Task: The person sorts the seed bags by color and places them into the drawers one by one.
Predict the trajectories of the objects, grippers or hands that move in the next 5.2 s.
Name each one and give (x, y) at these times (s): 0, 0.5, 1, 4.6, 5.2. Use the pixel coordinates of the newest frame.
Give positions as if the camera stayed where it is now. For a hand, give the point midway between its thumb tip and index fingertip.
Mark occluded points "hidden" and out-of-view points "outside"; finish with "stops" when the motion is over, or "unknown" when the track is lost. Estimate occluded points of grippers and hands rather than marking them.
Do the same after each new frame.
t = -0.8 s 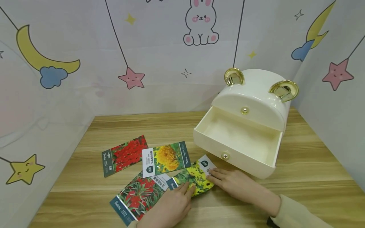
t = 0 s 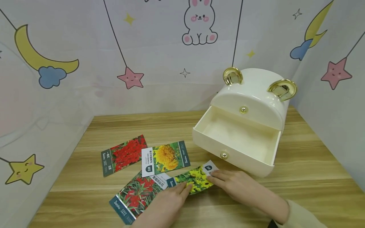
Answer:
yellow sunflower seed packet: (194, 180) (195, 182) (197, 181) (233, 136) (236, 134)
left hand: (188, 196) (185, 197) (184, 192) (205, 135) (211, 133)
right hand: (211, 179) (213, 182) (217, 184) (255, 154) (256, 148)

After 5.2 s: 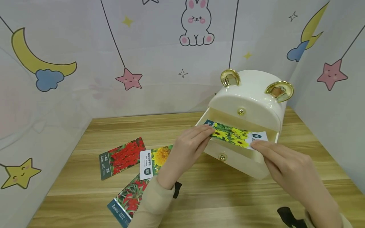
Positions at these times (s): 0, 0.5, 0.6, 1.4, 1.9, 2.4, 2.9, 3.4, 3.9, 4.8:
left hand: (209, 134) (213, 135) (213, 135) (215, 136) (215, 136) (216, 132) (216, 135) (212, 140) (209, 149) (201, 165)
right hand: (254, 149) (254, 147) (254, 146) (252, 146) (250, 146) (252, 144) (250, 146) (247, 150) (243, 155) (225, 166)

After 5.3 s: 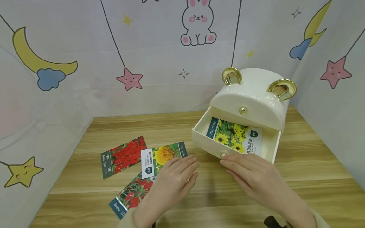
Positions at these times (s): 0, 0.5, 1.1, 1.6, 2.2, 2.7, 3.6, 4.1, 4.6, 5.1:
left hand: (196, 169) (189, 171) (176, 173) (172, 173) (167, 176) (162, 171) (159, 168) (157, 168) (157, 167) (156, 165)
right hand: (220, 167) (212, 169) (202, 173) (193, 175) (183, 170) (177, 166) (173, 163) (175, 162) (179, 161) (181, 161)

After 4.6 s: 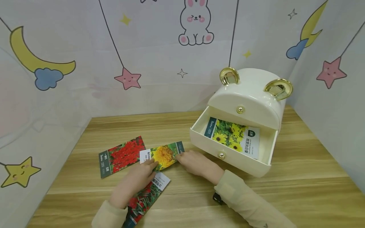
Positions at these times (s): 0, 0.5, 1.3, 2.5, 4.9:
orange-yellow flower seed packet: (163, 156) (162, 155) (163, 156) (165, 166) (198, 157)
left hand: (155, 166) (154, 164) (148, 163) (149, 174) (177, 165)
right hand: (177, 160) (179, 160) (177, 155) (183, 165) unknown

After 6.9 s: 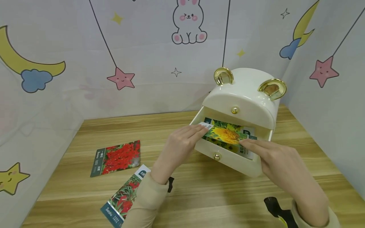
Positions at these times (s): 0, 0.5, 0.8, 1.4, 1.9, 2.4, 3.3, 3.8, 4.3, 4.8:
left hand: (198, 131) (200, 129) (201, 130) (207, 127) (207, 131) (205, 138) (210, 155) (212, 156) stops
right hand: (248, 146) (248, 142) (247, 141) (240, 142) (248, 134) (254, 129) (266, 114) (269, 111) (271, 110) (273, 108)

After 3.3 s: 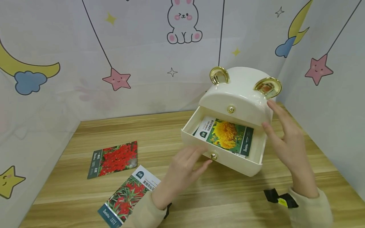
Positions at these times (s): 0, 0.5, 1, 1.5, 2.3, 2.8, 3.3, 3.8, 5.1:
cream drawer with gold knob: (224, 143) (224, 143) (224, 143) (224, 143) (225, 142) (226, 138) (227, 135) (229, 132) (231, 128)
left hand: (206, 155) (209, 156) (211, 156) (211, 156) (212, 155) (214, 150) (216, 147) (218, 141) (223, 132)
right hand: (261, 113) (265, 109) (267, 108) stops

